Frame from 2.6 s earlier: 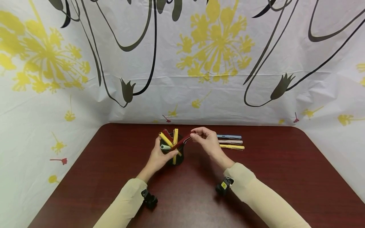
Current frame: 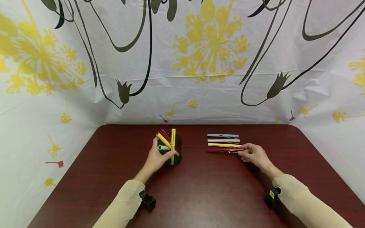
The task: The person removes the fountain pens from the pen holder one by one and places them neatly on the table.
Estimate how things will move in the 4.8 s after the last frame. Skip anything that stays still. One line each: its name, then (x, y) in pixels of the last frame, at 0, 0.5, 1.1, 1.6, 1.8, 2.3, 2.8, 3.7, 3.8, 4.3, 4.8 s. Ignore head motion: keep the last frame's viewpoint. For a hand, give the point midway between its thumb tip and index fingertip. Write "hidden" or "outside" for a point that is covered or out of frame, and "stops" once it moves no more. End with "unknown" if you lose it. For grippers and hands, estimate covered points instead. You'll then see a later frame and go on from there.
right hand: (242, 151) (243, 153) (243, 153) (243, 152) (244, 153) (243, 152) (244, 152) (244, 151) (244, 149) (219, 137) (190, 130)

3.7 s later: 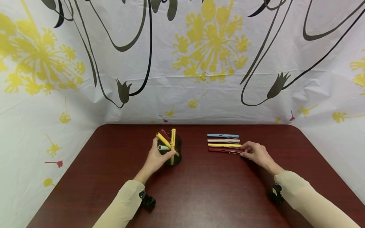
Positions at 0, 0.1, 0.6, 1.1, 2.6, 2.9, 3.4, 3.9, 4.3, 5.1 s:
yellow fountain pen: (173, 145) (173, 145) (173, 145) (173, 145) (173, 145) (174, 145) (177, 139) (193, 130) (210, 138) (228, 153)
right hand: (244, 151) (244, 150) (219, 137) (190, 130) (175, 131) (176, 132) (183, 126) (210, 119) (227, 129) (246, 150)

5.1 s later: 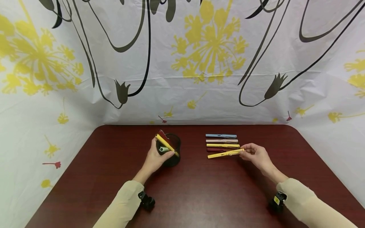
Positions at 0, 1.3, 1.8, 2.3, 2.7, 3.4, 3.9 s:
right hand: (244, 150) (244, 157) (243, 157) (243, 155) (237, 149) (198, 133) (176, 127)

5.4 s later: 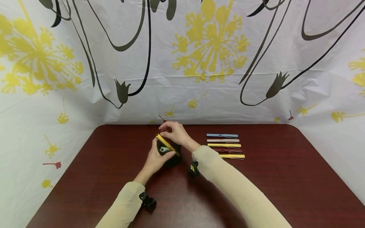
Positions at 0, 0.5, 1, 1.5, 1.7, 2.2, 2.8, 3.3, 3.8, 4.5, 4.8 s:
dark red fountain pen: (168, 140) (170, 141) (172, 137) (180, 127) (187, 127) (208, 137) (225, 154) (227, 159) stops
right hand: (163, 132) (165, 132) (171, 125) (195, 116) (207, 117) (228, 130) (246, 148) (248, 155) (248, 161) stops

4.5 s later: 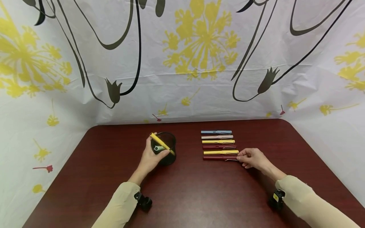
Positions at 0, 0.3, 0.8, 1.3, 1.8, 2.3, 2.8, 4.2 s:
right hand: (240, 158) (240, 158) (242, 158) (242, 158) (241, 158) (242, 158) (242, 158) (233, 145)

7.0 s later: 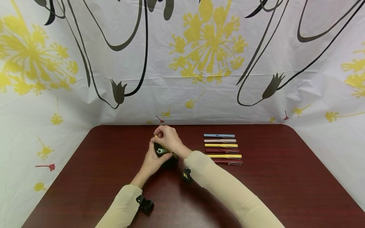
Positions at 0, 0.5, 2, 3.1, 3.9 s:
yellow fountain pen: (163, 146) (164, 146) (174, 146) (179, 137) (196, 135)
right hand: (156, 138) (159, 137) (172, 135) (191, 127) (214, 128)

